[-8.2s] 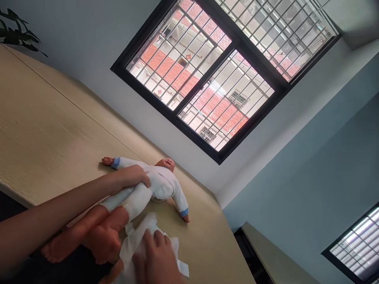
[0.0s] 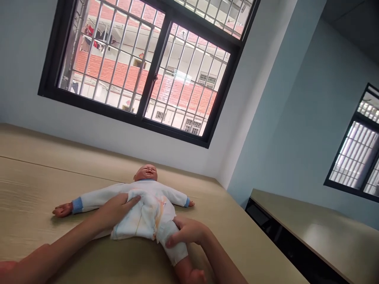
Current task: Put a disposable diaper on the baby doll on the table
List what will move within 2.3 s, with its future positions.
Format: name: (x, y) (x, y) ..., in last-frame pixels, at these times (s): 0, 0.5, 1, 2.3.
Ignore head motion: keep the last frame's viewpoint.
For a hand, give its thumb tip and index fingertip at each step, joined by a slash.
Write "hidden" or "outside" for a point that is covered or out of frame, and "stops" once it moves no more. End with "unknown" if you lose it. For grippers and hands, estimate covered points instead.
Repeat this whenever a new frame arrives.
white disposable diaper: (140, 216) (138, 214) (140, 215) (123, 215)
right hand: (166, 248)/(163, 233) (166, 210)/(160, 209) (162, 201)/(167, 207) unknown

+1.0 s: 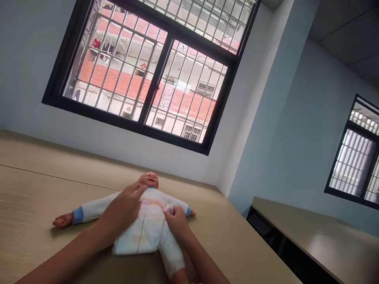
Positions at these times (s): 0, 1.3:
white disposable diaper: (141, 225) (123, 226)
left hand: (142, 199)/(149, 190) (156, 229)/(163, 220)

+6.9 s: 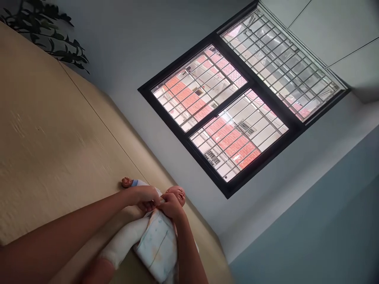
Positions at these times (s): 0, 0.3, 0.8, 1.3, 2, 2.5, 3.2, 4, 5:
right hand: (157, 206)/(158, 208) (158, 207)/(156, 210) (162, 203)/(158, 203) (184, 238)/(180, 242) (179, 252)/(177, 252) (178, 252)/(176, 252) (178, 252)/(176, 253) stops

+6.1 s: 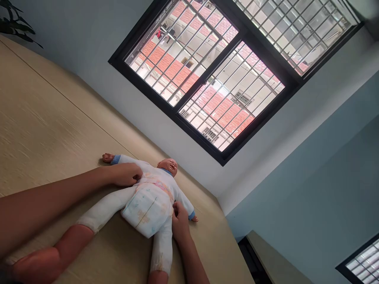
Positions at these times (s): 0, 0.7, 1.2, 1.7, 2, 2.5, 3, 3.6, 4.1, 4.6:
right hand: (171, 209)/(171, 213) (170, 209)/(170, 212) (170, 209)/(171, 213) (170, 209)/(171, 213) (170, 208)/(172, 213) (171, 209)/(171, 213) (180, 204)/(178, 208) (152, 220)/(163, 195) (182, 206)/(183, 204) (184, 215)/(189, 204)

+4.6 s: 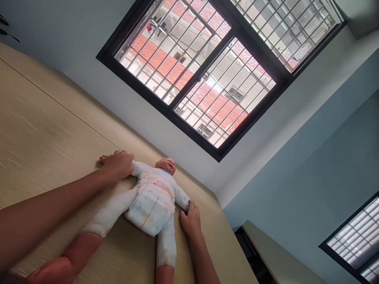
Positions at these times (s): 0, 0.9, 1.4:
left hand: (129, 165)/(129, 165) (133, 183)/(133, 182) (133, 178)/(133, 179)

